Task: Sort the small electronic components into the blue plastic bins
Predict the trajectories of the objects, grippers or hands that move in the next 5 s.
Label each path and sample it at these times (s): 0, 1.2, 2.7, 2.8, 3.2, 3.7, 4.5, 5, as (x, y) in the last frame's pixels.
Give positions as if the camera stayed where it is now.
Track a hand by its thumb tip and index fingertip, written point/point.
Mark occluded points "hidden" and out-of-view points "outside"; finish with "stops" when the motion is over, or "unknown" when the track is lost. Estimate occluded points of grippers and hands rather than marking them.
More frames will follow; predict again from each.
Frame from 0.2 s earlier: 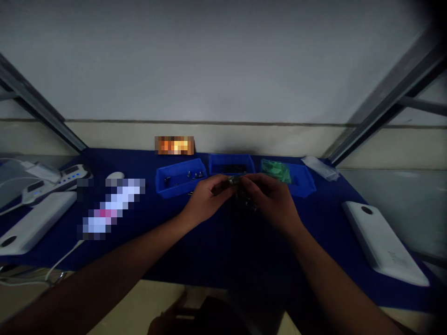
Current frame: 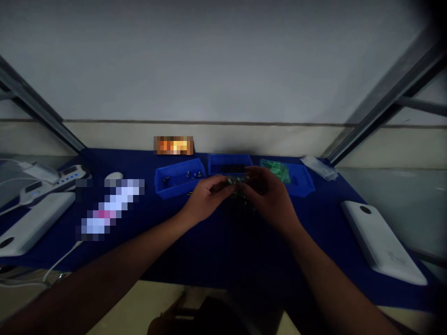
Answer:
left hand: (237, 187)/(238, 186) (222, 178)/(224, 193) (225, 180)/(229, 176) (224, 180)/(229, 176) (225, 182)/(229, 177) (226, 182)/(230, 178) (228, 184)/(234, 181) (227, 185)/(233, 182)
right hand: (241, 185)/(245, 170) (254, 198)/(244, 200) (277, 195)/(265, 191) (283, 198)/(272, 193) unknown

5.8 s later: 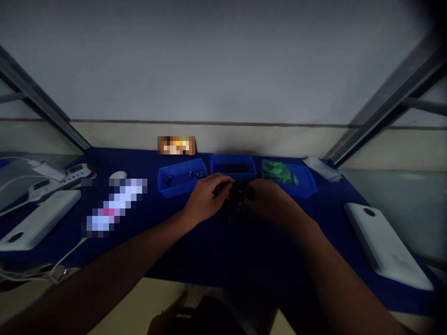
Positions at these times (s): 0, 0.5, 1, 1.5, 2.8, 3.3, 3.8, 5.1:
left hand: (231, 185)/(236, 183) (233, 180)/(238, 181) (235, 181)/(240, 182) (234, 186)/(235, 179) (234, 186)/(239, 180) (233, 186)/(236, 179) (233, 183)/(231, 173) (222, 185)/(229, 191)
right hand: (247, 197)/(250, 200) (239, 186)/(237, 184) (241, 185)/(231, 179) (241, 183)/(233, 180) (242, 186)/(231, 182) (238, 183)/(237, 181) (240, 184)/(236, 181) (239, 193)/(234, 195)

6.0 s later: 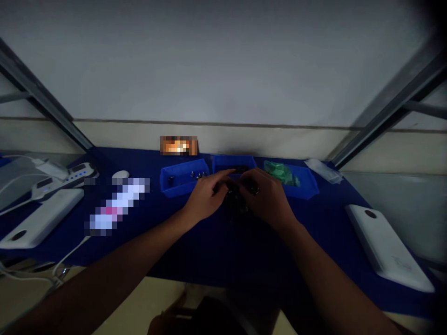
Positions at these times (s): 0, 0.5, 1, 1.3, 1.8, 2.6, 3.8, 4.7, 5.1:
left hand: (224, 185)/(237, 172) (231, 182)/(235, 177) (232, 182)/(227, 167) (235, 182)/(228, 165) (234, 182)/(240, 175) (232, 179)/(229, 171) (228, 180)/(229, 178) (230, 183)/(232, 180) (234, 186)/(236, 179)
right hand: (242, 184)/(240, 183) (238, 186)/(234, 184) (240, 186)/(232, 182) (244, 184)/(236, 173) (243, 183)/(238, 180) (243, 181)/(235, 177) (240, 197)/(239, 201) (242, 196)/(238, 201) (244, 186)/(234, 181)

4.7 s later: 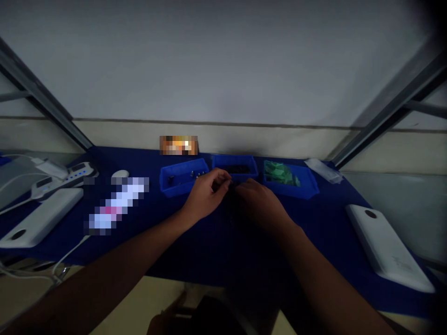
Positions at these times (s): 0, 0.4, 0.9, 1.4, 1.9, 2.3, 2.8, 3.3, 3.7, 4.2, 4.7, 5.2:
left hand: (230, 182)/(232, 180) (234, 185)/(236, 179) (236, 189)/(237, 176) (234, 185)/(232, 173) (236, 186)/(239, 182) (234, 186)/(235, 181) (234, 182)/(236, 185) (232, 187)/(238, 183) (233, 187)/(234, 179) (235, 184)/(233, 172) (207, 171)/(212, 169) (223, 185)/(233, 188)
right hand: (242, 196)/(238, 200) (244, 185)/(234, 181) (241, 184)/(238, 180) (242, 187)/(233, 177) (245, 187)/(235, 184) (240, 186)/(237, 179) (242, 186)/(238, 182) (240, 184)/(238, 180) (238, 185)/(236, 180) (242, 183)/(239, 180) (236, 193)/(228, 189) (242, 194)/(235, 195)

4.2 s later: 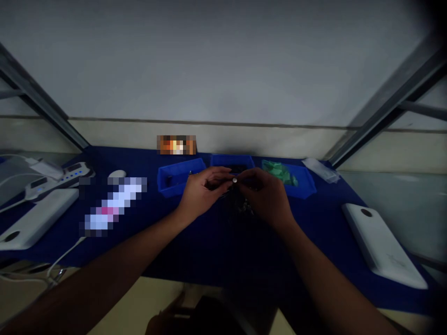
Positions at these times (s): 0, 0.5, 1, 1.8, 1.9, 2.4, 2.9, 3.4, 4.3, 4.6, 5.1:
left hand: (233, 184)/(231, 172) (205, 170)/(210, 168) (221, 184)/(231, 188) (223, 184)/(235, 179) (223, 184)/(236, 179) (226, 187)/(237, 179) (226, 186)/(236, 178) (226, 186)/(235, 179) (229, 187)/(237, 181) (229, 182)/(234, 178) (229, 181)/(235, 174)
right hand: (240, 182)/(237, 179) (235, 192)/(226, 189) (240, 194)/(233, 194) (240, 191)/(230, 193) (240, 190)/(231, 191) (236, 193)/(230, 195) (237, 193)/(231, 197) (238, 194)/(230, 195) (236, 185)/(236, 182) (238, 186)/(236, 175) (240, 182)/(236, 176)

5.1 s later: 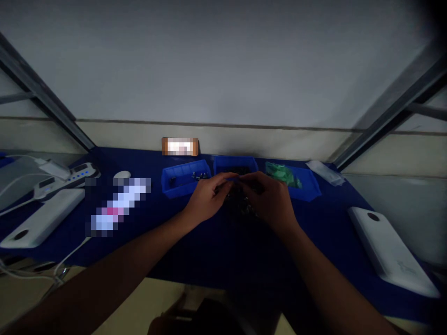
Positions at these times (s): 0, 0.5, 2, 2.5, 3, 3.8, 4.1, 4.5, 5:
small component with thin wire leads: (236, 179) (236, 180) (235, 179) (233, 181) (237, 178) (235, 175) (237, 180) (249, 166) (249, 169)
left hand: (233, 183)/(239, 176) (234, 183)/(236, 177) (234, 183)/(229, 181) (237, 188)/(229, 177) (235, 183)/(230, 170) (235, 187)/(236, 180) (236, 184)/(234, 176) (239, 194)/(243, 192) (247, 220)/(253, 200)
right hand: (244, 184)/(240, 178) (244, 187)/(234, 181) (246, 185)/(238, 180) (243, 187)/(228, 184) (244, 186)/(236, 175) (249, 182)/(235, 176) (244, 186)/(236, 181) (249, 171)/(246, 176) (249, 170)/(248, 183)

